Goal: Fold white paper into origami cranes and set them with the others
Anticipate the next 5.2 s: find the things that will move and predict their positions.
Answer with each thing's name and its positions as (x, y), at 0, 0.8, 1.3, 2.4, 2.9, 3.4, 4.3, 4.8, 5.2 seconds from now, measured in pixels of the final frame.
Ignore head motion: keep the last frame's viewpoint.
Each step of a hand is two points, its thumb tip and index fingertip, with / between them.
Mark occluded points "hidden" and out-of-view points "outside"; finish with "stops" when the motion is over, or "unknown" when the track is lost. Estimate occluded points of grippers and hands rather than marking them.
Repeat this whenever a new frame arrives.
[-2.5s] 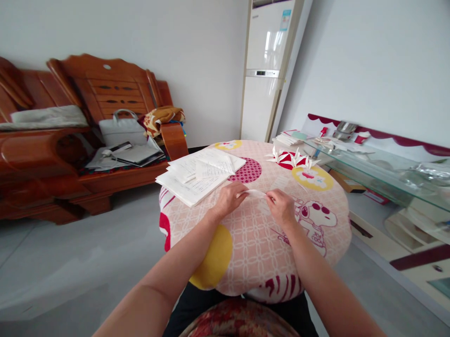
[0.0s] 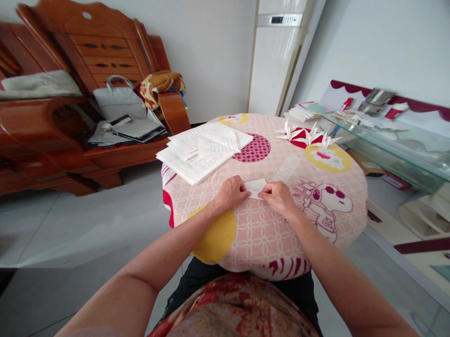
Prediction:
small folded white paper: (255, 188) (255, 188) (255, 188) (258, 187) (258, 187) (259, 189) (262, 191) (275, 194) (274, 197)
left hand: (247, 191)/(243, 194) (246, 191)/(243, 195) (246, 191)/(243, 195) (250, 201)/(261, 200) (252, 201)/(263, 198) (248, 202)/(258, 201) (250, 199)/(253, 199) (277, 214)/(272, 203) (260, 202)/(270, 205)
right hand: (260, 194)/(262, 199) (260, 194)/(262, 198) (260, 193)/(261, 197) (271, 197)/(274, 201) (269, 197)/(274, 200) (275, 199)/(275, 201) (266, 182)/(265, 183) (284, 197)/(283, 184) (280, 206)/(274, 202)

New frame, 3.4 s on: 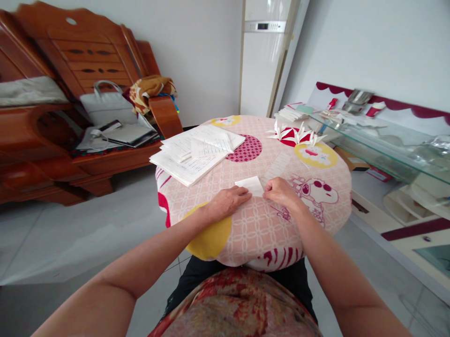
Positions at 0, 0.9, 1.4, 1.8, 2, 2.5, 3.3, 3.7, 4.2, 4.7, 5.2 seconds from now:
small folded white paper: (252, 186) (255, 188) (267, 190) (267, 193) (267, 194) (269, 190) (267, 190) (267, 191) (268, 190) (268, 191) (262, 191)
left hand: (242, 200)/(252, 198) (243, 197)/(247, 197) (270, 209)/(265, 200) (254, 198)/(263, 201) (258, 200)/(261, 203) (263, 196)/(262, 199) (261, 192)/(258, 193) stops
right hand: (267, 196)/(268, 197) (258, 180)/(258, 181) (276, 193)/(274, 181) (273, 202)/(266, 198) (280, 204)/(269, 198) (276, 198)/(276, 205) (274, 196)/(275, 200) (274, 197)/(275, 201) (273, 197)/(274, 201) (277, 199)/(276, 200) (268, 194)/(264, 193)

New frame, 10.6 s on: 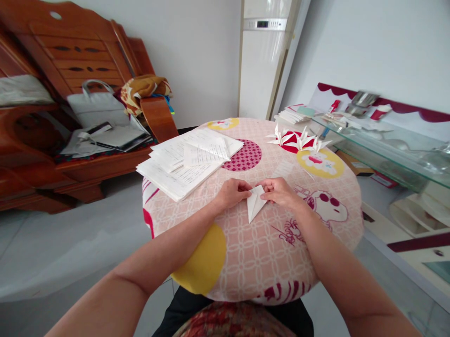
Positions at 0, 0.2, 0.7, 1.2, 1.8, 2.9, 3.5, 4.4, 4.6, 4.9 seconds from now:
small folded white paper: (255, 202) (255, 202) (255, 203) (255, 204) (254, 207) (256, 210) (254, 187) (251, 190) stops
left hand: (250, 196)/(252, 194) (249, 196)/(251, 195) (252, 195)/(251, 196) (248, 195)/(251, 195) (247, 197)/(248, 202) (253, 202)/(251, 199) (258, 183)/(256, 177) (256, 179)/(252, 182) (255, 178)/(250, 181) (253, 176)/(249, 181)
right hand: (261, 198)/(254, 189) (262, 198)/(258, 193) (262, 196)/(264, 200) (265, 196)/(266, 203) (264, 199)/(262, 206) (261, 201)/(259, 202) (259, 182)/(264, 184) (260, 182)/(261, 186) (264, 183)/(264, 186) (258, 179)/(259, 185)

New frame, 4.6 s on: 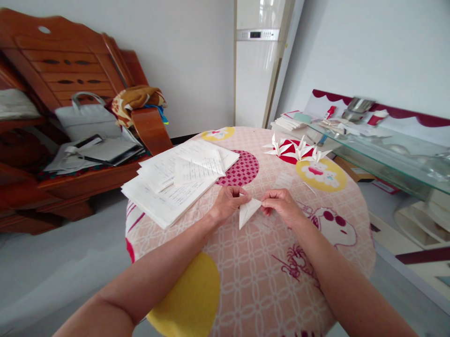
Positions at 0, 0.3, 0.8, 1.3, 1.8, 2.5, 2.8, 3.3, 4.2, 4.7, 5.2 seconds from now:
small folded white paper: (247, 211) (247, 210) (253, 209) (260, 215) (261, 213) (257, 213) stops
left hand: (252, 198)/(247, 200) (251, 196)/(246, 201) (247, 196)/(242, 201) (255, 210)/(256, 203) (252, 213)/(255, 199) (242, 211)/(251, 204) (242, 210)/(250, 204) (245, 210)/(249, 205) (246, 210)/(253, 202) (245, 210)/(252, 206) (245, 209)/(252, 206)
right hand: (262, 203)/(262, 206) (256, 199)/(257, 205) (260, 197)/(262, 203) (256, 199)/(257, 204) (256, 196)/(251, 197) (259, 209)/(251, 201) (259, 210)/(251, 208) (260, 205)/(255, 203) (260, 203)/(257, 207) (258, 203)/(255, 206) (268, 208)/(265, 207)

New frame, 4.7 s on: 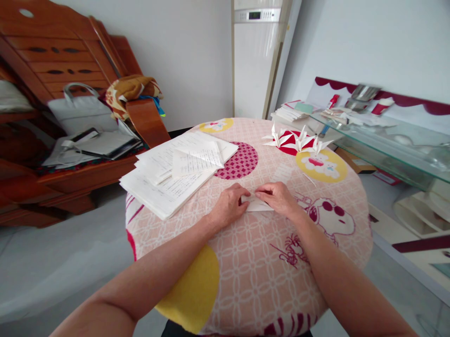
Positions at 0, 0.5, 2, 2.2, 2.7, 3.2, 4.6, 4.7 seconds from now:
small folded white paper: (256, 203) (256, 202) (255, 204) (254, 204) (252, 203) (250, 203) (244, 193) (242, 194)
left hand: (244, 202)/(251, 197) (244, 200)/(251, 197) (245, 210)/(249, 200) (245, 211)/(249, 199) (242, 209)/(245, 200) (242, 205)/(246, 198) (234, 190)/(239, 179) (234, 190)/(239, 179)
right hand: (256, 194)/(254, 197) (267, 199)/(264, 198) (259, 207)/(270, 210) (256, 205)/(268, 209) (257, 204)/(264, 206) (252, 203)/(249, 197) (245, 205)/(247, 201) (243, 212)/(246, 207)

